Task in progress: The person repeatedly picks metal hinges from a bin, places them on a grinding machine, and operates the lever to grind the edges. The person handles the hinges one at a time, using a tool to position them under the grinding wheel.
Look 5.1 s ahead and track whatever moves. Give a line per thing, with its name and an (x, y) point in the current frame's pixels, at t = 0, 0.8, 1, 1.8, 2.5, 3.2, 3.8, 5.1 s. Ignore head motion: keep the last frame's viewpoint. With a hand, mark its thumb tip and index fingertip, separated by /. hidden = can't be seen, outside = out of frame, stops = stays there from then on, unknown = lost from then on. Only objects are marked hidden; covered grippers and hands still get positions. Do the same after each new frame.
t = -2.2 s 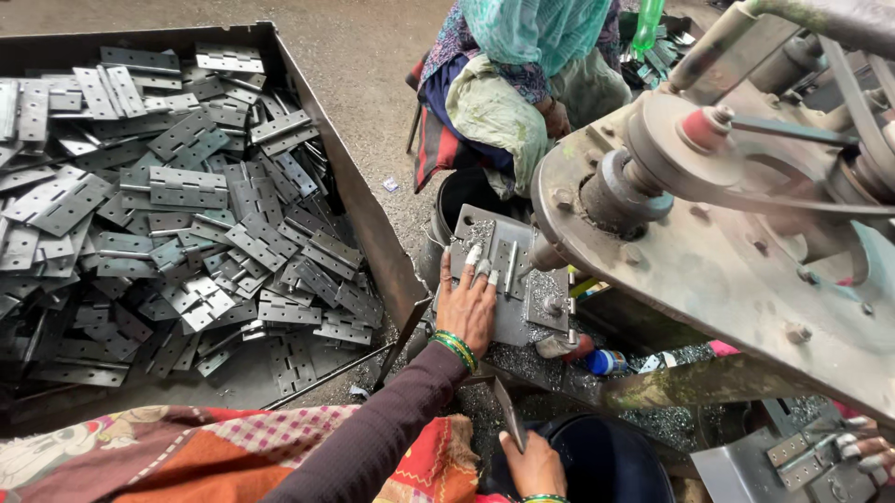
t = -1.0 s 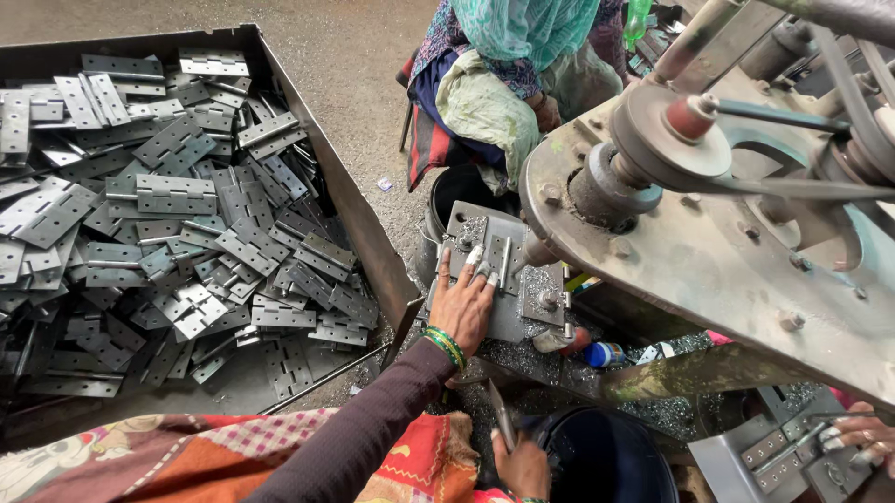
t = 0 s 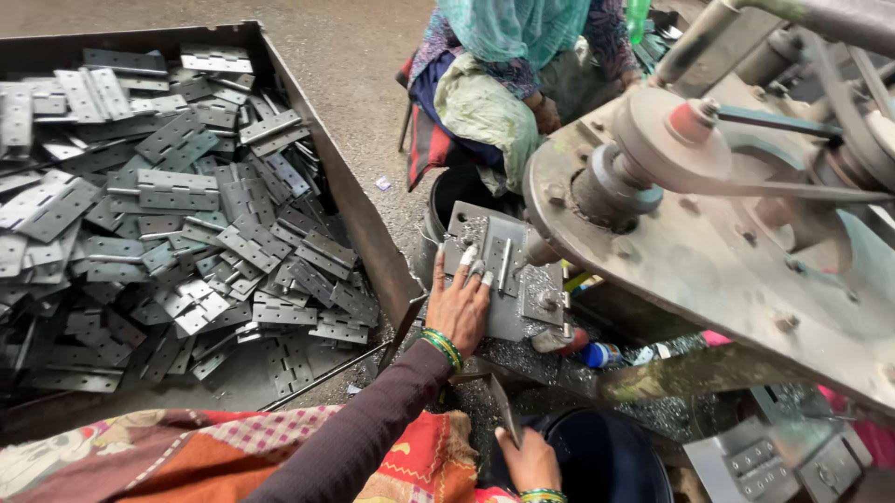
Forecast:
left hand: (472, 302)/(482, 274) (473, 308)/(484, 277) (470, 309)/(480, 279) (466, 307)/(474, 272) (476, 285)/(480, 266) (477, 281)/(484, 265) (471, 275)/(477, 252) (471, 285)/(481, 261)

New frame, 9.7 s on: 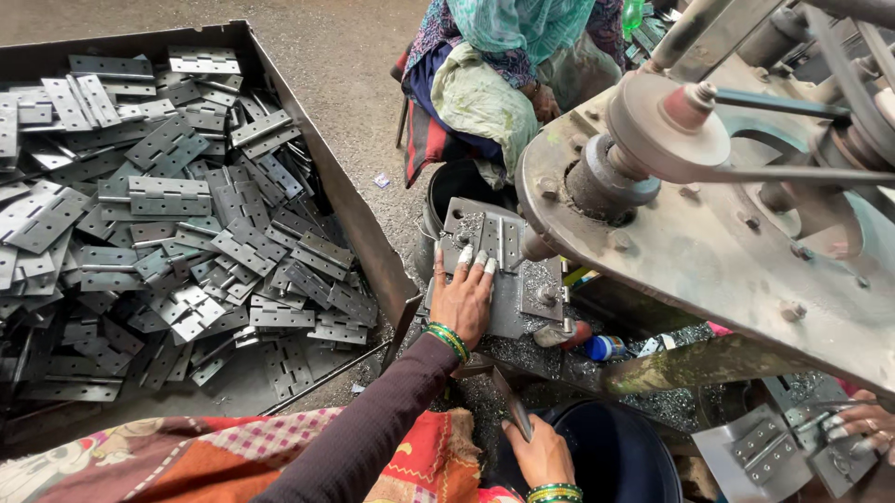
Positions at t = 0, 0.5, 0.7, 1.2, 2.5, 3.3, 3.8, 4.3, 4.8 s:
steel butt hinge: (499, 245) (501, 243) (500, 244) (503, 246) (500, 294) (479, 262) (506, 305) (494, 288) (498, 287)
left hand: (483, 291)/(487, 261) (487, 290)/(488, 261) (486, 289)/(488, 260) (488, 293)/(488, 267) (490, 340)/(492, 301) (489, 278)/(473, 267) (511, 336)/(504, 300) (496, 318)/(482, 287) (494, 329)/(486, 286)

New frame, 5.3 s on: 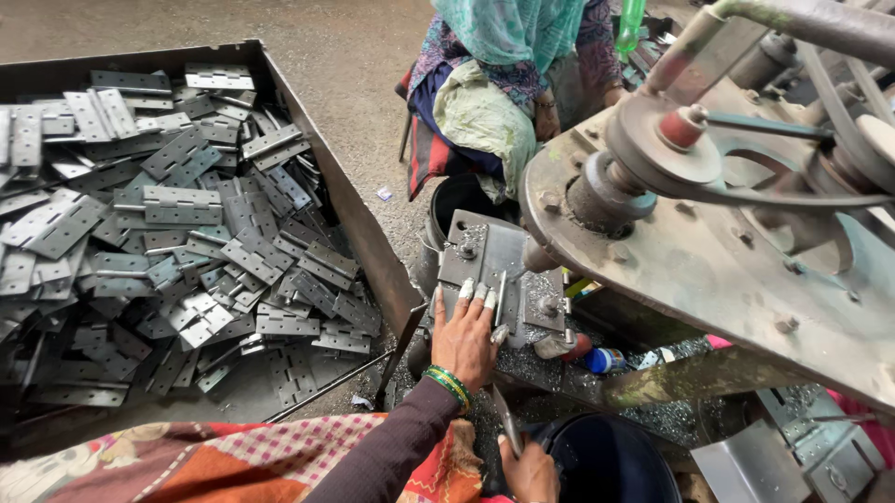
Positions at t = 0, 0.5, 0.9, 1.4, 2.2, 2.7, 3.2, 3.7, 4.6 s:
steel butt hinge: (499, 299) (497, 299) (496, 296) (496, 295) (500, 284) stops
left hand: (492, 344)/(487, 300) (495, 338)/(486, 304) (487, 338)/(485, 302) (490, 333)/(487, 296) (491, 320)/(492, 285) (485, 317)/(489, 285) (490, 316)/(491, 282) (488, 317)/(490, 284) (493, 310)/(493, 283)

